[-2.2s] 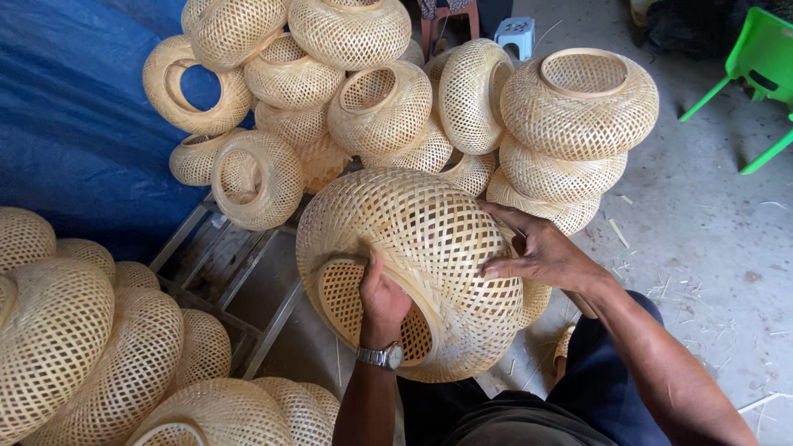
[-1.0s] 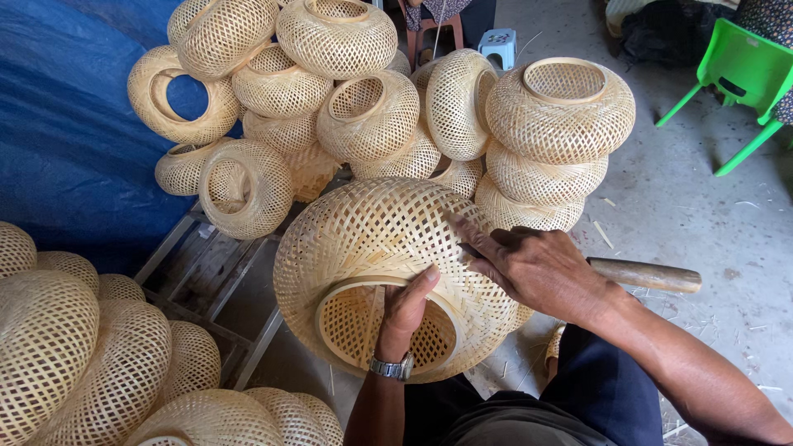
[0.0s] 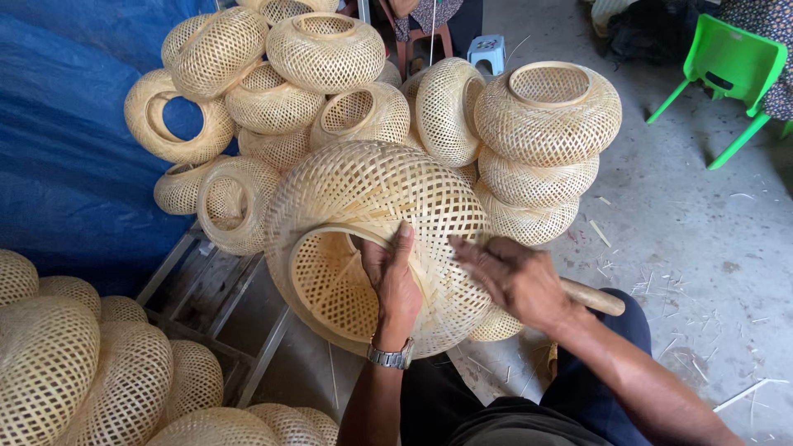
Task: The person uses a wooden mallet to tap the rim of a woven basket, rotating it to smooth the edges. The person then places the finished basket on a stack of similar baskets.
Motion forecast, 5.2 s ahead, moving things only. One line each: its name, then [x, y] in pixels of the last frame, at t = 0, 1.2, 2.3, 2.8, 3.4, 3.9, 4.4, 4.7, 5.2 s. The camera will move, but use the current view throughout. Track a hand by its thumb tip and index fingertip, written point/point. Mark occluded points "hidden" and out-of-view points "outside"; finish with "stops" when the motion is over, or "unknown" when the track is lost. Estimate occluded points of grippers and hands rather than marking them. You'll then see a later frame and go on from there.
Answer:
round woven bamboo basket: [378, 242] [405, 238] [407, 237] [376, 223] [394, 228] [389, 223] [366, 225] [358, 225] [375, 241]
wooden-handled knife: [570, 289] [590, 235] [605, 249] [589, 221] [587, 236] [587, 237] [592, 271] [573, 261] [555, 287]
left hand: [406, 229]/[385, 207] [409, 218]/[411, 207] [424, 215]/[424, 195] [430, 216]/[422, 191] [436, 221]/[432, 201] [440, 225]/[434, 205] [420, 223]/[412, 211] [421, 226]/[410, 207] [407, 245]/[405, 229]
right hand: [461, 269]/[451, 241] [491, 258]/[473, 235] [487, 254]/[476, 214] [476, 262]/[444, 217] [507, 259]/[450, 242] [477, 227]/[464, 207] [473, 269]/[454, 216] [462, 271]/[435, 231] [501, 212]/[508, 194]

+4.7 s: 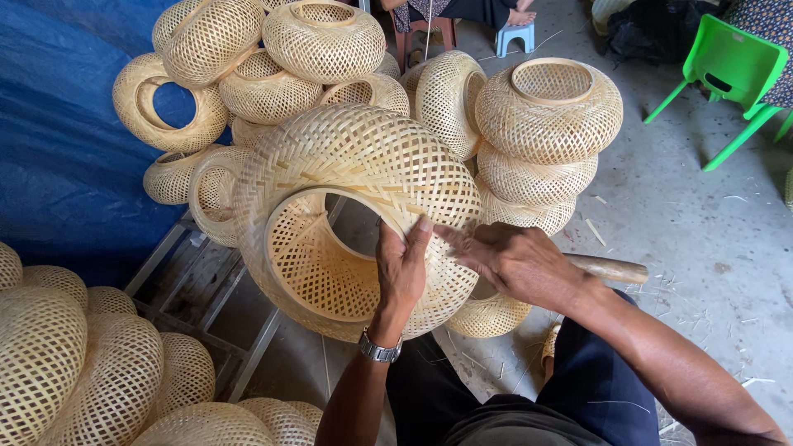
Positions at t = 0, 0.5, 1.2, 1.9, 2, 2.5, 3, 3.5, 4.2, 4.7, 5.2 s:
round woven bamboo basket: [359, 221] [376, 238] [385, 253] [380, 244] [380, 243] [376, 243] [379, 233] [361, 232] [367, 233] [328, 226] [336, 232]
wooden-handled knife: [575, 263] [553, 288] [560, 304] hidden hidden hidden hidden [551, 265] [546, 304] [542, 330] [540, 326]
left hand: [423, 223]/[411, 204] [408, 242]/[405, 226] [350, 272]/[369, 250] [367, 239]/[373, 223] [369, 240]/[375, 224] [377, 242]/[377, 231] [364, 246]/[365, 230] [386, 250]/[381, 236] [393, 255]/[386, 236] [413, 261]/[399, 249] [411, 265]/[397, 254]
right hand: [463, 269]/[437, 229] [502, 211]/[509, 194] [466, 279]/[468, 209] [450, 276]/[450, 238] [448, 276]/[450, 237] [450, 277]/[456, 248] [477, 257]/[469, 240] [449, 265]/[444, 242] [445, 273]/[454, 244] [457, 258]/[457, 215] [462, 246]/[453, 215]

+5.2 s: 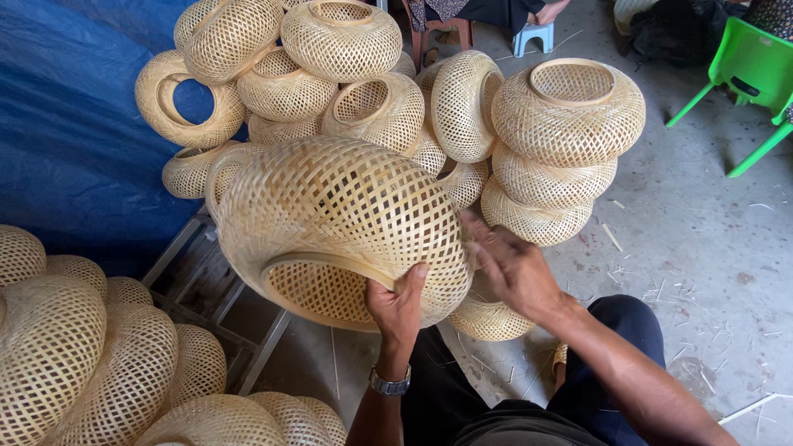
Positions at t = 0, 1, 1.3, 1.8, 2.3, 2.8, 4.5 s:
round woven bamboo basket: [346, 230] [364, 239] [384, 236] [410, 222] [425, 197] [426, 231] outside
wooden-handled knife: [550, 331] [547, 324] [560, 333] [555, 325] [516, 329] [537, 366] [488, 334]
left hand: [420, 266]/[406, 254] [412, 269]/[397, 251] [394, 269]/[388, 257] [423, 277]/[414, 250] [458, 283]/[419, 234] [359, 247]/[377, 243] outside
right hand: [472, 248]/[464, 216] [516, 232]/[508, 217] [538, 252]/[524, 257] [512, 261]/[510, 238] [505, 282]/[487, 256] [525, 302]/[508, 307] [459, 327]/[449, 334]

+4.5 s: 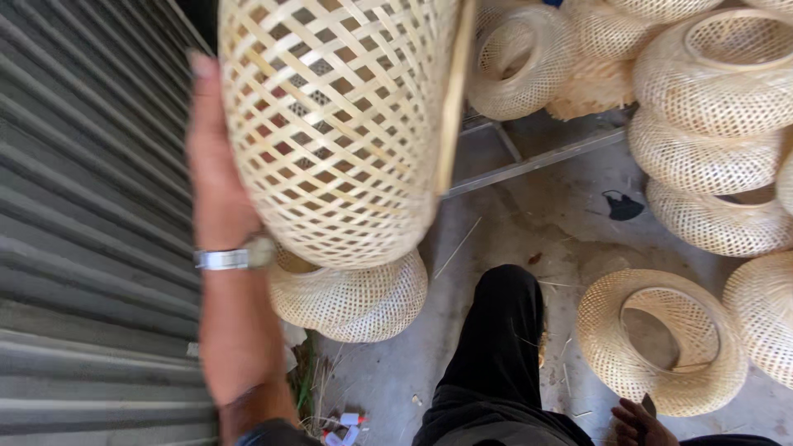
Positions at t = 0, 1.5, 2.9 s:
round woven bamboo basket: [341, 118] [245, 259] [245, 264]
wooden-handled knife: [649, 409] [626, 407] [631, 420]
left hand: [219, 98]/[263, 81] [295, 260]/[257, 234] [284, 236]/[282, 241]
right hand: [620, 373]/[599, 370] [588, 357]/[575, 365] [614, 398]/[609, 390]

